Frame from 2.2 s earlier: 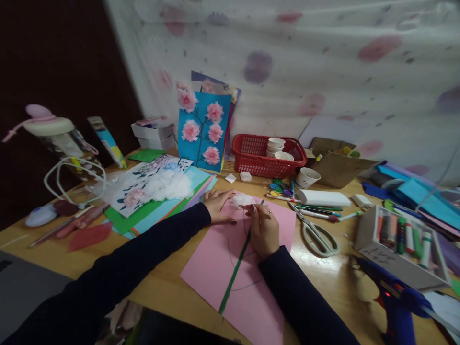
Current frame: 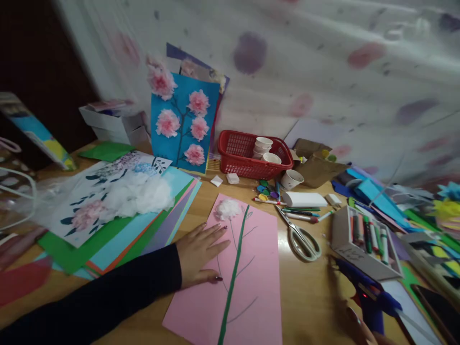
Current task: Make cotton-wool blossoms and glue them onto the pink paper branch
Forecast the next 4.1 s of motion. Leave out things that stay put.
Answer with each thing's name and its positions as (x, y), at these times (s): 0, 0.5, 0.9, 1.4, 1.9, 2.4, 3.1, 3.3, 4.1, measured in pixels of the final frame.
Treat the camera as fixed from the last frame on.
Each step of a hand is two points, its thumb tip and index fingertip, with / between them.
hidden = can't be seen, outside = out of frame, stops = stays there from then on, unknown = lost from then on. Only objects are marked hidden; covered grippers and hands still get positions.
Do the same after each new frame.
blue hot glue gun: (367, 290) (369, 286) (328, 263) (279, 236) (261, 230) (259, 228) (262, 228) (260, 230) (257, 231)
left hand: (221, 279)/(229, 243) (220, 274)/(231, 246) (237, 224)/(232, 199) (234, 212)/(233, 204) stops

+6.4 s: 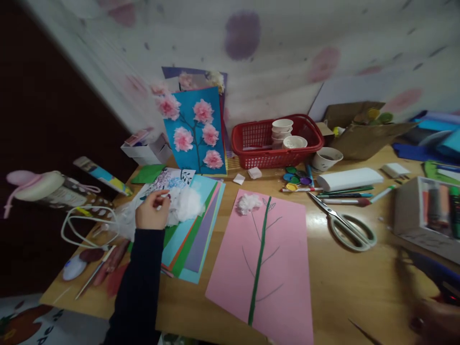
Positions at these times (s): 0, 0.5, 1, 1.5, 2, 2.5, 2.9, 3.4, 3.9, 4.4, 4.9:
wooden craft stick: (368, 335) (368, 335) (331, 240) (325, 238) (315, 236) (310, 247) (304, 253) (302, 259) (302, 257) (300, 259) (304, 261)
small pale pink tissue square: hidden hidden hidden hidden hidden (220, 203) (269, 234) (265, 236) (268, 238) stops
left hand: (168, 198)/(168, 191) (173, 198)/(168, 194) (162, 190)/(161, 189) (162, 194)/(154, 185) (168, 201)/(164, 187) (218, 209)/(209, 196) (269, 239)/(260, 225) (262, 227)/(254, 225) (268, 239)/(254, 222) (267, 240)/(256, 222) (266, 240)/(258, 220)

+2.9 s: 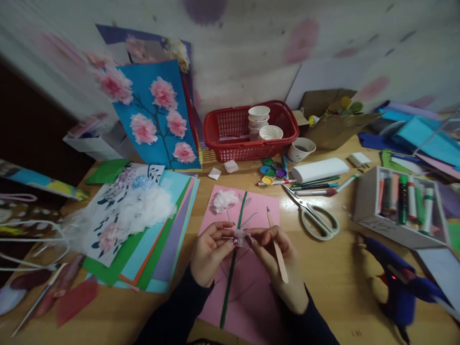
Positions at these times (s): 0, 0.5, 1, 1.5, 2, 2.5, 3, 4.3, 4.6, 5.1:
wooden craft stick: (277, 245) (275, 251) (274, 250) (273, 252) (276, 254) (274, 257) (270, 245) (256, 201) (254, 202) (252, 203)
small pale pink tissue square: (240, 237) (236, 239) (239, 241) (239, 242) (239, 243) (238, 239) (219, 235) (243, 200) stops
left hand: (240, 242)/(232, 226) (232, 231)/(226, 226) (239, 242)/(227, 223) (238, 243)/(228, 223) (237, 244)/(230, 222) (239, 245)/(224, 219) (221, 236)/(208, 217) (232, 200)/(237, 179) (232, 200)/(240, 179) (231, 201)/(241, 181)
right hand: (252, 241)/(264, 246) (252, 247)/(259, 254) (251, 253)/(257, 253) (247, 247)/(259, 254) (252, 254)/(258, 256) (252, 262)/(257, 260) (278, 248)/(254, 229) (265, 188)/(253, 201) (264, 189)/(252, 202) (259, 190)/(250, 204)

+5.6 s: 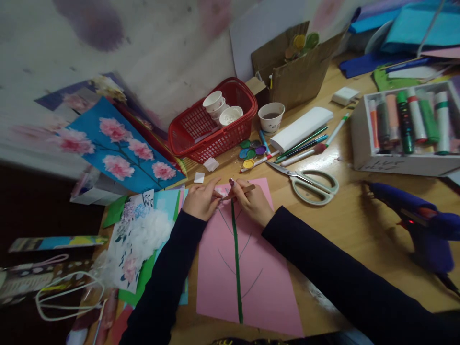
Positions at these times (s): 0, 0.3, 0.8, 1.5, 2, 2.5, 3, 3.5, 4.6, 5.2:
wooden craft stick: (239, 193) (239, 193) (240, 193) (235, 193) (225, 192) (231, 189) (244, 187) (243, 186) (235, 208) (233, 211)
small pale pink tissue square: (223, 198) (222, 198) (213, 204) hidden hidden hidden hidden hidden hidden hidden
left hand: (218, 199)/(221, 178) (213, 199)/(216, 182) (188, 237)/(193, 229) (209, 254)/(212, 245) (206, 253)/(214, 244) (206, 252)/(214, 245) (134, 253)/(132, 250) (132, 225)/(134, 221) (213, 233)/(213, 218) (218, 233)/(212, 228)
right hand: (231, 182)/(231, 197) (230, 183)/(231, 198) (235, 178)/(234, 195) (225, 185)/(228, 197) (207, 184)/(219, 198) (222, 174)/(225, 192) (242, 167)/(238, 187) (237, 169)/(237, 188) (225, 196)/(228, 214) (225, 197)/(227, 216)

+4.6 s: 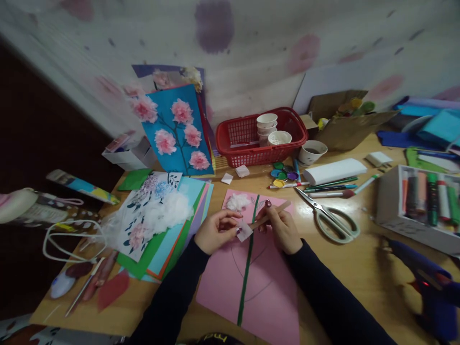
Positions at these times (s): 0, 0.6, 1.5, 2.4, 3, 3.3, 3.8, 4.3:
wooden craft stick: (270, 216) (267, 218) (267, 218) (271, 218) (271, 218) (271, 216) (274, 215) (278, 204)
small pale pink tissue square: (244, 231) (242, 230) (243, 231) (245, 230) (241, 229) (241, 226) (239, 224) (233, 221)
left hand: (241, 231)/(242, 218) (245, 232)/(238, 227) (249, 239)/(243, 222) (247, 237)/(243, 223) (243, 222)/(242, 218) (245, 227)/(239, 216) (240, 224)/(236, 214) (235, 221)/(227, 208)
right hand: (267, 202)/(258, 220) (267, 203)/(257, 220) (266, 202)/(258, 220) (278, 199)/(266, 216) (274, 200)/(264, 217) (273, 202)/(262, 216) (275, 200)/(262, 215) (278, 195)/(268, 204)

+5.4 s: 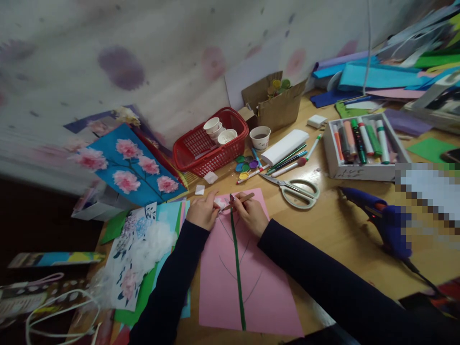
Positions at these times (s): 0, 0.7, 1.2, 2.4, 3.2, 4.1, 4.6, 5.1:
wooden craft stick: (239, 201) (238, 202) (239, 202) (239, 202) (238, 204) (237, 204) (236, 212) (233, 215)
small pale pink tissue square: hidden hidden hidden hidden hidden (186, 227) (218, 234) (220, 234)
left hand: (216, 210)/(220, 191) (216, 227)/(210, 207) (218, 244)/(205, 216) (189, 241)/(198, 230) (133, 240)/(128, 234) (180, 232)/(177, 219) (216, 232)/(212, 223) (222, 237)/(217, 225)
right hand: (233, 197)/(232, 208) (231, 199)/(231, 209) (232, 198)/(231, 207) (234, 193)/(233, 205) (231, 195)/(233, 206) (232, 194)/(233, 205) (229, 201)/(231, 215) (225, 204)/(229, 219)

